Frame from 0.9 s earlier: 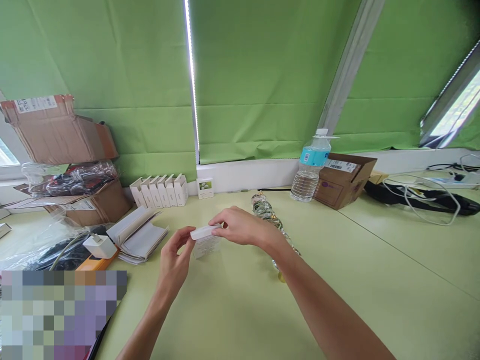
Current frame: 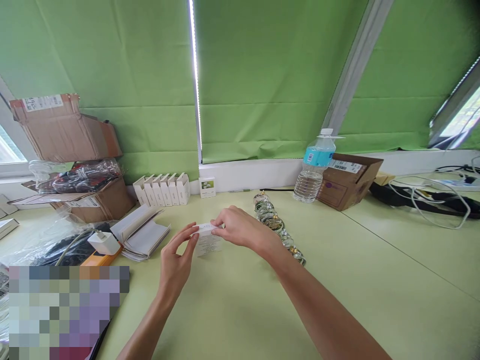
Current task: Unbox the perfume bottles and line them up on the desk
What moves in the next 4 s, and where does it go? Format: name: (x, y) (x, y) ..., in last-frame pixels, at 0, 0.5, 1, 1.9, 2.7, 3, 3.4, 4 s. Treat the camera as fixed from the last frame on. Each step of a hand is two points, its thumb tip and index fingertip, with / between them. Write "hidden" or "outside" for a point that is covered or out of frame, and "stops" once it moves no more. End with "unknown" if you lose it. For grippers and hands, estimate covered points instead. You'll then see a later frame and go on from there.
white perfume box with red picture: (208, 239) (207, 239) (207, 238) (209, 235) (204, 232) (201, 231) (206, 224) (222, 192)
left hand: (198, 236)/(199, 229) (198, 237)/(200, 229) (197, 239)/(201, 230) (200, 244)/(201, 237) (205, 247)/(204, 238) (206, 248)/(203, 239) (205, 249)/(203, 243) (203, 247)/(205, 247)
right hand: (215, 231)/(226, 238) (213, 227)/(228, 236) (212, 226)/(221, 238) (213, 234)/(207, 227) (210, 239)/(206, 210) (208, 238)/(200, 216) (219, 232)/(204, 208) (227, 197)/(221, 184)

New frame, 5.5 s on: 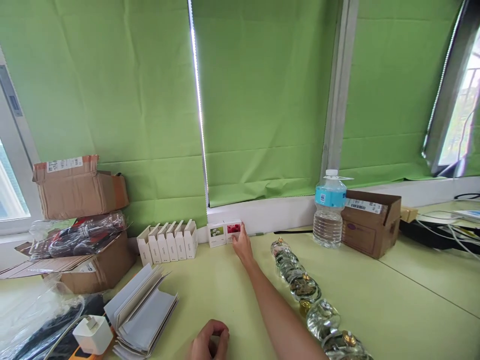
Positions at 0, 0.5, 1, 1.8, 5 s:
right hand: (236, 236)/(244, 221) (234, 241)/(245, 228) (231, 257)/(240, 237) (234, 281)/(233, 269) (230, 286)/(229, 277)

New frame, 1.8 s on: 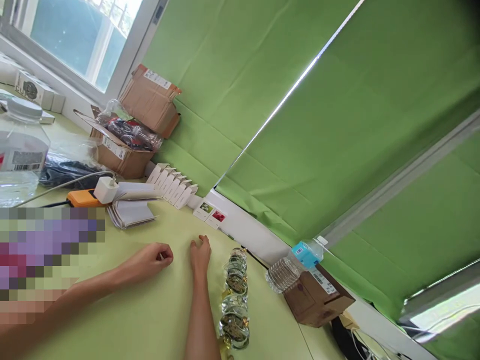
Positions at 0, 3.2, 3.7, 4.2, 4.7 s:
right hand: (196, 243)/(200, 237) (192, 242)/(195, 238) (192, 242)/(195, 238) (186, 240)/(187, 232) (175, 216)/(179, 213)

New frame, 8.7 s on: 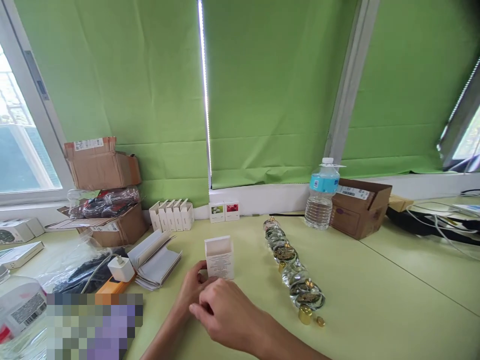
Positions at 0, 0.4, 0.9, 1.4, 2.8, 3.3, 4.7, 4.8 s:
white folded cardboard insert: hidden hidden (166, 259) (167, 260) (222, 271) (229, 276) stops
left hand: (216, 278)/(216, 269) (205, 281)/(208, 259) (168, 259)/(168, 254) (165, 264)/(162, 265) (204, 282)/(205, 275) (223, 310)/(226, 297) (214, 277)/(217, 270) (207, 270)/(207, 268)
right hand: (195, 309)/(206, 322) (206, 321)/(213, 344) (205, 321)/(212, 346) (207, 322)/(213, 348) (228, 296)/(221, 283) (238, 292)/(229, 276) (232, 281)/(230, 272) (233, 278)/(232, 272)

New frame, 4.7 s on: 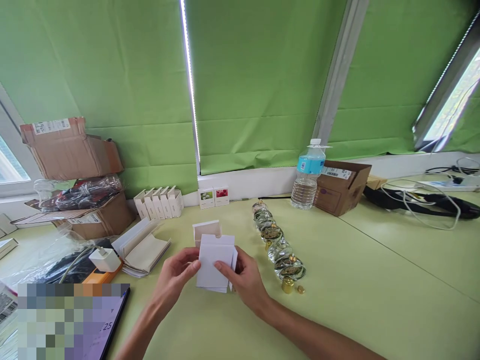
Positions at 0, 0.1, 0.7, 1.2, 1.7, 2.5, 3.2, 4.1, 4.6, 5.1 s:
white perfume box with orange picture: (206, 231) (206, 231) (198, 238) (209, 269) (211, 272) (214, 270) (216, 269) (218, 264) (220, 260) (226, 239)
white folded cardboard insert: (217, 263) (218, 260) (222, 248) (227, 229) (214, 230) (212, 236) (213, 239) (216, 246) (223, 226) (223, 226)
left hand: (201, 260)/(204, 254) (194, 254)/(195, 252) (198, 250)/(198, 231) (203, 260)/(205, 243) (204, 262)/(203, 247) (204, 262)/(202, 246) (204, 262)/(201, 247) (208, 265)/(198, 239) (218, 276)/(214, 259) (225, 255)/(222, 247)
right hand: (219, 262)/(218, 254) (220, 260)/(220, 254) (226, 246)/(227, 245) (228, 229)/(232, 229) (214, 232)/(218, 228) (217, 238)/(221, 225) (220, 235)/(223, 223) (225, 240)/(222, 240) (247, 231)/(244, 231) (292, 239)/(293, 239)

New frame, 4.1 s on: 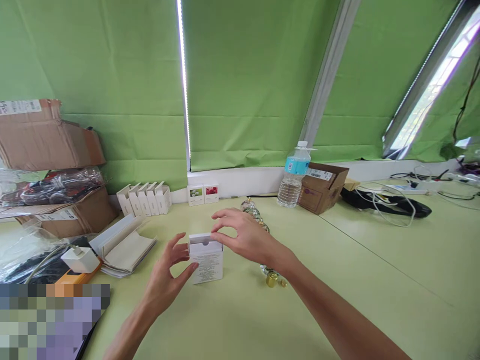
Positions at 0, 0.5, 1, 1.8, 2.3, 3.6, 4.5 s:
white perfume box with orange picture: (206, 261) (207, 257) (213, 236) stops
white folded cardboard insert: (205, 243) (212, 223) stops
round glass perfume bottle: (269, 270) (269, 270) (269, 270) (277, 264) (273, 250) (223, 272) (223, 273)
small gold spray nozzle: (283, 283) (283, 283) (283, 283) (283, 283) (283, 283) (270, 255) (225, 259)
left hand: (195, 262)/(186, 236) (205, 273)/(202, 256) (213, 252)/(210, 244) (212, 261)/(209, 252) (230, 278)/(228, 268) (234, 277)/(230, 272) (233, 276)/(231, 271)
right hand: (214, 236)/(211, 237) (236, 227)/(233, 228) (280, 235)/(280, 235) (286, 269)/(281, 264) (281, 257)/(277, 249) (279, 262)/(276, 265) (232, 262)/(224, 258)

